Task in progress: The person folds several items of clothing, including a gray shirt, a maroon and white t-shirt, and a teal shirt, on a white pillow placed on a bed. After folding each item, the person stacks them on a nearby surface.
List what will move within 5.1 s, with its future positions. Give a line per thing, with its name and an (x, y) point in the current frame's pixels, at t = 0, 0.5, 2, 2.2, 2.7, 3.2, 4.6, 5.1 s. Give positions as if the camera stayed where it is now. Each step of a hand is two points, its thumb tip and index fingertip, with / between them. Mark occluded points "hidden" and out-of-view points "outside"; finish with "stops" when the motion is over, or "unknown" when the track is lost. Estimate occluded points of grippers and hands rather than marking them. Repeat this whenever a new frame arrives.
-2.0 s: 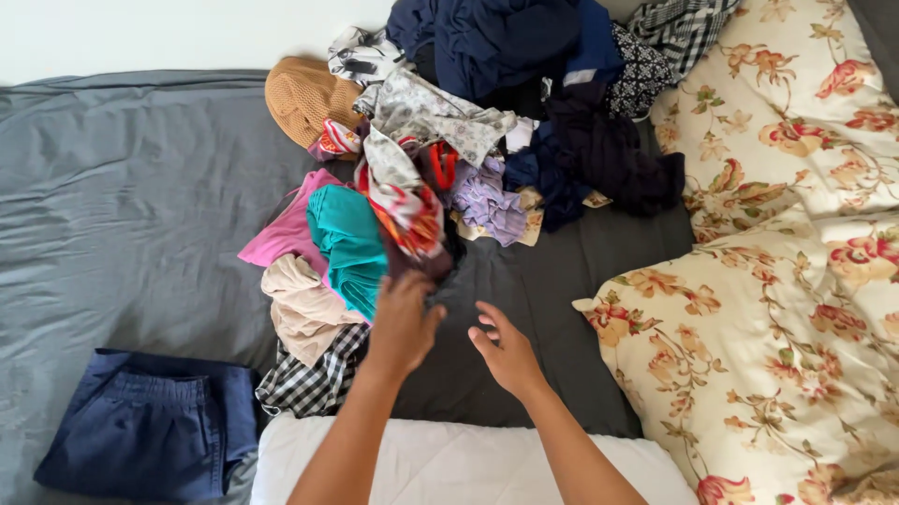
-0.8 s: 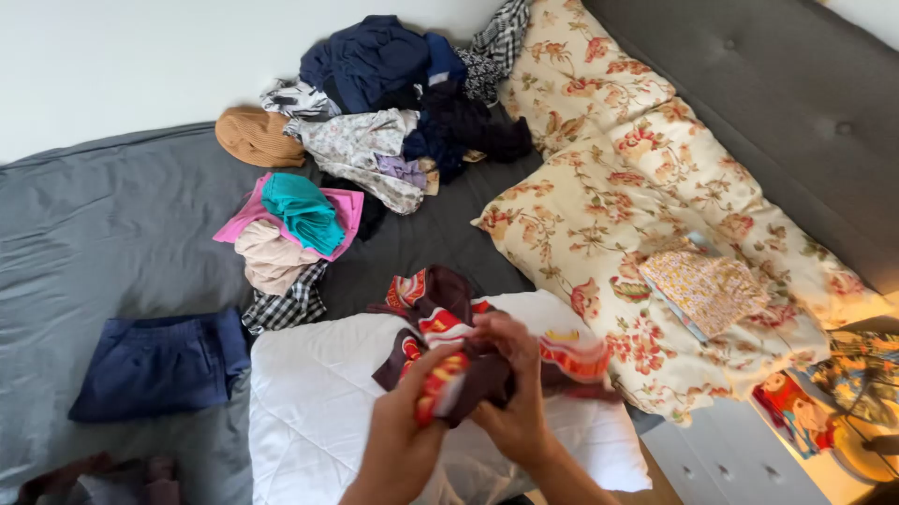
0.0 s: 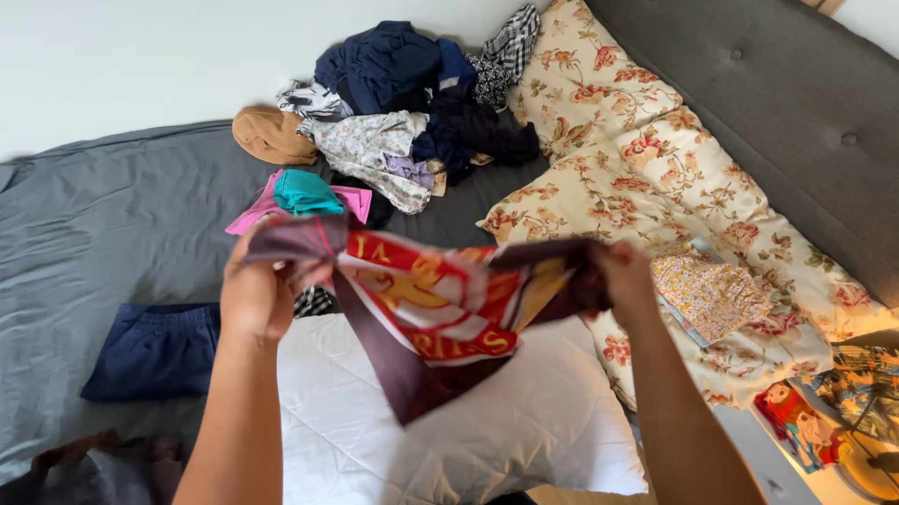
maroon and white printed t-shirt: (428, 309) (413, 339) (410, 397) (421, 400) (428, 376) (449, 201) (431, 365) (430, 372)
left hand: (276, 236)/(288, 221) (237, 392)/(248, 391) (290, 373)/(256, 393) (303, 380)/(290, 385) (294, 317)/(295, 316) (152, 218)/(142, 225) (359, 375)/(349, 346) (284, 426)/(271, 410)
right hand: (597, 252)/(603, 260) (607, 376)/(577, 338) (578, 329)/(585, 324) (570, 341)/(588, 338) (577, 294)/(592, 297) (741, 149)/(742, 163) (466, 404)/(466, 372) (451, 422)/(455, 380)

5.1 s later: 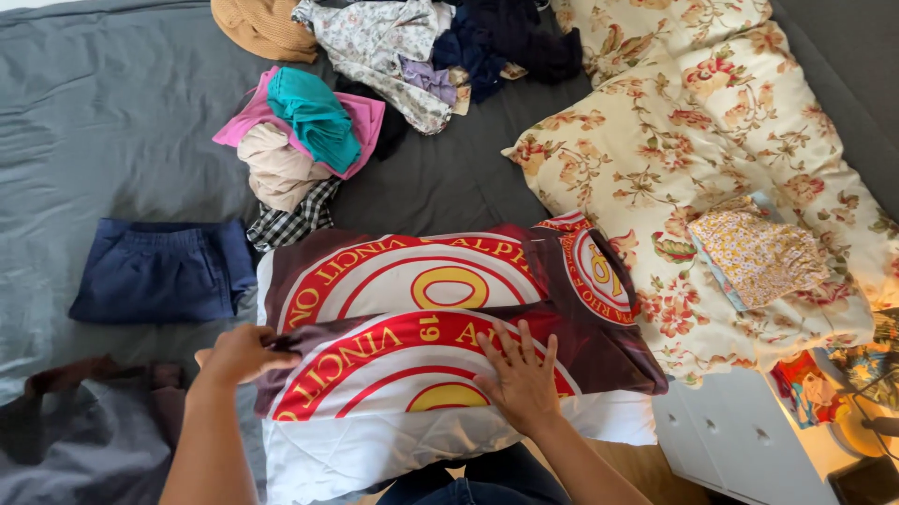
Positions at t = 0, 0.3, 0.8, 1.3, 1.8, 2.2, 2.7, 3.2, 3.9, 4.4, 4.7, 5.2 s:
maroon and white printed t-shirt: (452, 323) (462, 317) (439, 324) (461, 315) (450, 307) (454, 305) (456, 310) (457, 313) (445, 315) (454, 326) (435, 320) (421, 302)
left hand: (294, 368)/(280, 348) (287, 347)/(288, 345) (260, 385)/(243, 397) (478, 377)/(481, 328) (535, 384)/(559, 353) (531, 384)/(557, 356) (539, 271)/(522, 264) (549, 278)/(545, 270) (553, 346)/(547, 329) (461, 296)/(451, 278) (393, 258)/(387, 250) (347, 238)/(351, 229)
right hand: (474, 379)/(480, 336) (452, 413)/(448, 365) (527, 384)/(504, 351) (661, 368)/(670, 360) (646, 354)/(642, 353) (646, 366)/(646, 382) (609, 291)/(607, 287) (610, 273)/(604, 268) (622, 339)/(625, 328) (599, 278)/(609, 261) (550, 259)/(555, 246) (551, 225)/(564, 222)

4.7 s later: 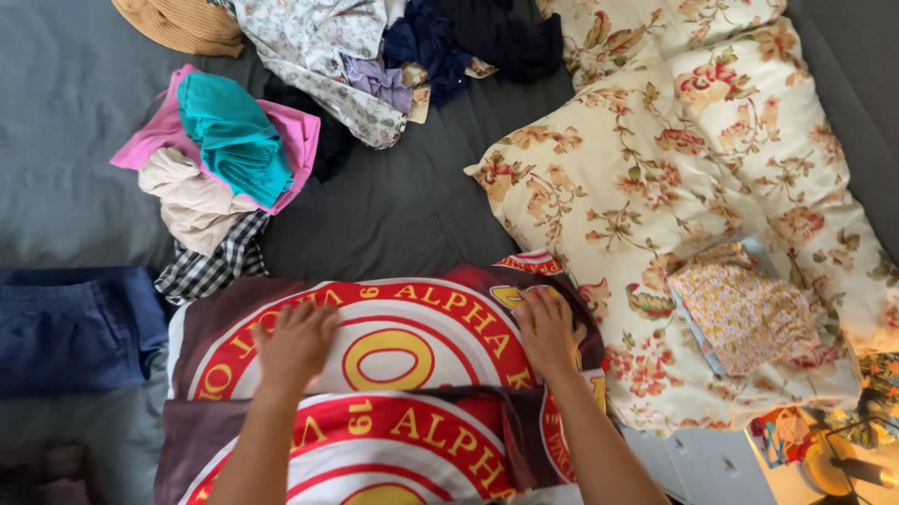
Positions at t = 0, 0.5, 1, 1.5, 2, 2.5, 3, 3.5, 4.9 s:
maroon and white printed t-shirt: (386, 390) (373, 362) (407, 367) (402, 412) (396, 428) (410, 420) (402, 433) (463, 443) (453, 426)
left hand: (335, 320)/(330, 305) (285, 285)/(292, 271) (212, 301)/(217, 297) (158, 401)/(166, 376) (146, 475)/(149, 447) (226, 473)/(228, 445) (563, 466)/(526, 431) (528, 405)/(509, 392) (579, 446)/(563, 407)
right hand: (520, 311)/(526, 291) (524, 259)/(539, 254) (566, 264)/(560, 239) (652, 334)/(674, 321) (664, 428)/(676, 401) (652, 468)/(653, 444) (616, 484)/(639, 482) (675, 436)/(681, 414) (623, 334)/(627, 336)

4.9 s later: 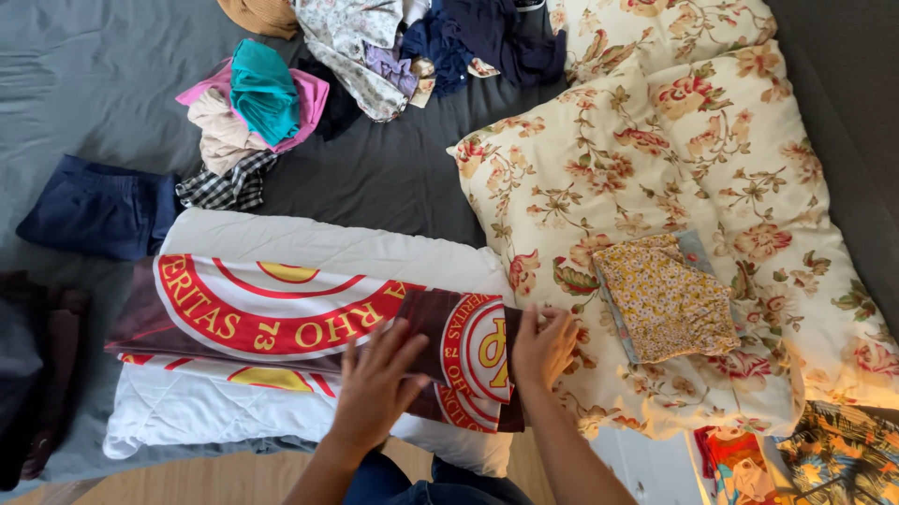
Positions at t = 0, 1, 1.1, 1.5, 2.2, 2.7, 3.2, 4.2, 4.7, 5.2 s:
maroon and white printed t-shirt: (320, 334) (307, 322) (302, 322) (305, 320) (286, 311) (275, 312) (263, 305) (276, 308) (281, 312) (311, 315)
left hand: (425, 380)/(418, 338) (121, 312)/(117, 329) (123, 305)/(128, 329) (143, 307)/(149, 314) (125, 296)/(141, 320) (122, 293)/(146, 295) (130, 247)/(163, 276) (145, 258)/(144, 251) (139, 296)/(156, 299) (234, 335)/(270, 282)
right hand: (523, 312)/(535, 320) (267, 334)/(277, 294) (254, 340)/(265, 297) (210, 353)/(217, 301) (149, 337)/(135, 291) (137, 331)/(117, 292) (111, 332)/(107, 293) (196, 294)/(213, 256) (197, 301)/(223, 264) (333, 299)/(322, 290)

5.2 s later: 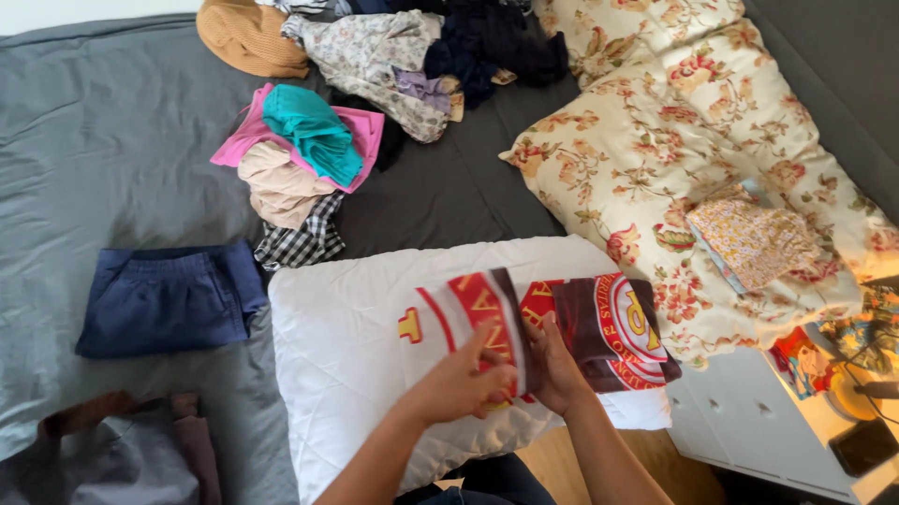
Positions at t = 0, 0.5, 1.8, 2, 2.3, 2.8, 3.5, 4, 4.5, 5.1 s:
maroon and white printed t-shirt: (534, 337) (537, 334) (504, 329) (461, 331) (518, 335) (526, 333) (519, 334) (557, 299) (515, 333) (514, 344)
left hand: (502, 372)/(488, 320) (455, 358)/(447, 332) (397, 321)/(384, 316) (361, 305)/(346, 286) (544, 367)/(524, 324) (475, 340)/(454, 319) (482, 337)/(450, 331) (556, 371)/(569, 343) (497, 429)/(523, 399) (460, 314)/(444, 306)
right hand: (539, 318)/(500, 315) (542, 337)/(544, 313) (473, 343)/(489, 310) (454, 338)/(460, 307) (597, 320)/(539, 316) (581, 350)/(586, 312) (558, 340)/(569, 323) (598, 278)/(542, 288) (564, 327)/(568, 311) (562, 314)/(568, 317)

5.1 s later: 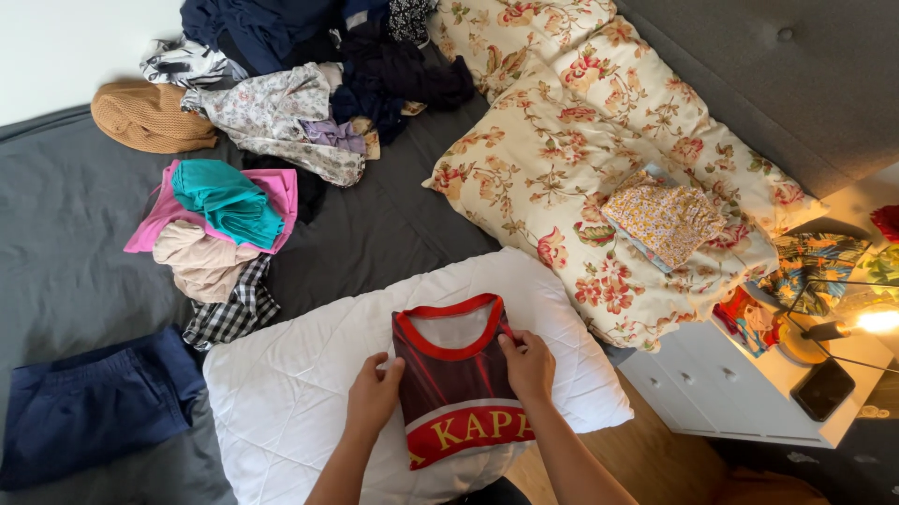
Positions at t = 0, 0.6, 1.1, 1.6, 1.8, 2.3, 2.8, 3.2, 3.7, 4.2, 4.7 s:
maroon and white printed t-shirt: (461, 379) (463, 377) (464, 367) (510, 388) (579, 412) outside outside outside outside outside outside
left hand: (399, 361)/(384, 355) (407, 372)/(399, 377) (428, 371)/(426, 371) (469, 384)/(471, 360) (537, 396)/(542, 368) (858, 490)/(858, 462) outside outside outside outside outside
right hand: (502, 337)/(511, 338) (503, 352)/(521, 348) (498, 364)/(504, 359) (552, 398)/(547, 369) (636, 426)/(620, 397) outside outside outside outside outside outside

